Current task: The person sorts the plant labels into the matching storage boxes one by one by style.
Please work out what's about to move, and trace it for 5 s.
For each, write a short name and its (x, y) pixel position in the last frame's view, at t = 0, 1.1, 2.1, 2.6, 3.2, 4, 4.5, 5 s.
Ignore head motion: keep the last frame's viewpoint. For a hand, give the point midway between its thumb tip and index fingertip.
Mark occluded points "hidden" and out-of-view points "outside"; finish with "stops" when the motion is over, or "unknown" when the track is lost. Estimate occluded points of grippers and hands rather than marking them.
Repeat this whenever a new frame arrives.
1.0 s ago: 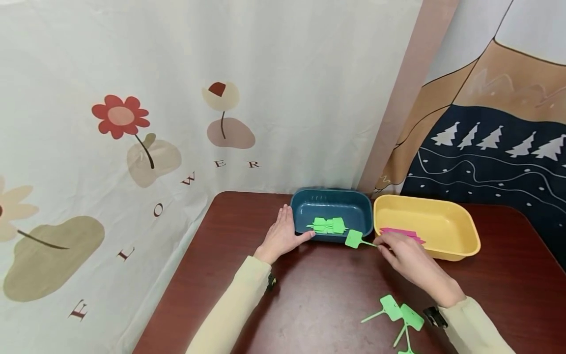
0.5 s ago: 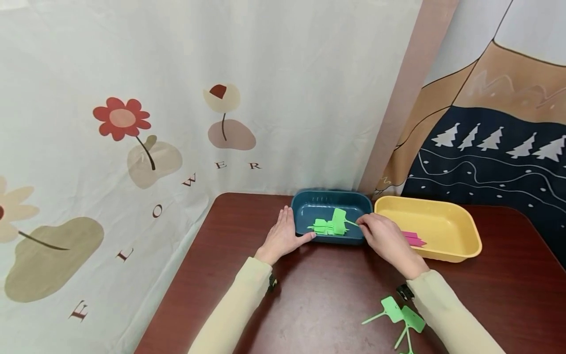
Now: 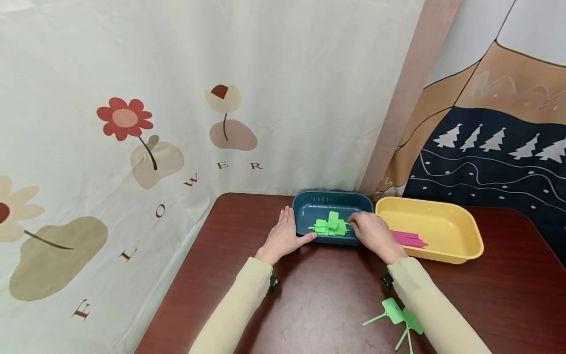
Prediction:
green T-shaped plant label: (390, 312) (390, 312) (388, 308) (375, 320) (374, 317) (395, 302) (396, 300) (397, 296)
right hand: (342, 223) (363, 240) (370, 311) (368, 323) (370, 319) (384, 308) (387, 304) (385, 301)

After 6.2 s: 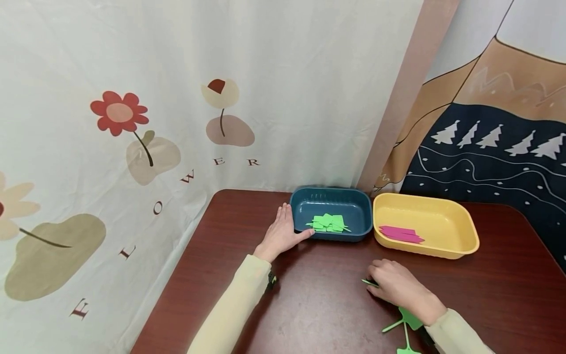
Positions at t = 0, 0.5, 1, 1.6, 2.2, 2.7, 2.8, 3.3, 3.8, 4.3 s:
green T-shaped plant label: (375, 285) (364, 281) (363, 280) hidden hidden hidden hidden (338, 218) (329, 218) (324, 221)
right hand: (362, 287) (363, 284) (362, 282) (357, 275) (354, 273) (346, 252) (343, 248) (330, 223) (320, 217) (315, 217)

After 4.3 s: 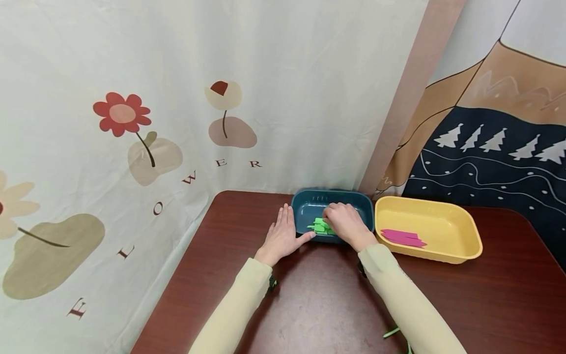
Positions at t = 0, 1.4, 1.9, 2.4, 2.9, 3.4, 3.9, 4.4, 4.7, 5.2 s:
green T-shaped plant label: (394, 331) (394, 331) (394, 331) (413, 324) (414, 328) (398, 319) (391, 300) (380, 269) (371, 251) (353, 231)
right hand: (317, 219) (344, 250) (376, 289) (384, 325) (386, 333) (386, 321) (382, 302) (370, 273) (358, 255) (341, 235)

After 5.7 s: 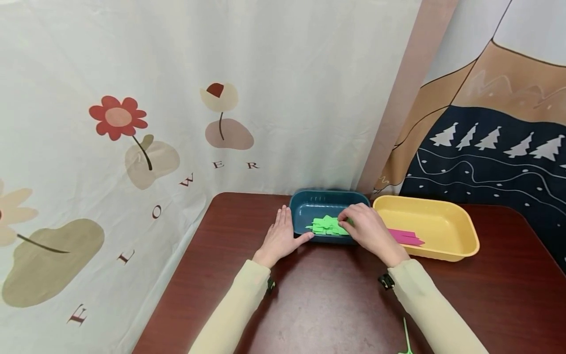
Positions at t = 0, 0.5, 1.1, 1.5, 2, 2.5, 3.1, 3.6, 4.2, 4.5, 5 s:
green T-shaped plant label: (409, 348) (409, 348) (409, 348) (409, 348) (409, 348) (409, 348) (409, 348) (409, 348) (410, 350) (386, 337) (370, 304)
right hand: (331, 225) (326, 219) (323, 221) (331, 222) (344, 237) (363, 258) (379, 293) (394, 316) (399, 325) (397, 322) (389, 302)

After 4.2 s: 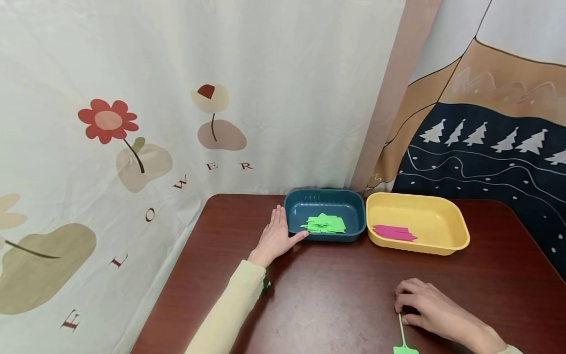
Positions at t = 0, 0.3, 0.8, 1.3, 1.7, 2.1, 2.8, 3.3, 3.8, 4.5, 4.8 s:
green T-shaped plant label: (404, 344) (380, 332) (365, 301) (359, 290) stops
right hand: (393, 320) (391, 316) (383, 298) (370, 288) (349, 294) (349, 295) (349, 294) (349, 293) (350, 293) (348, 293) (348, 288)

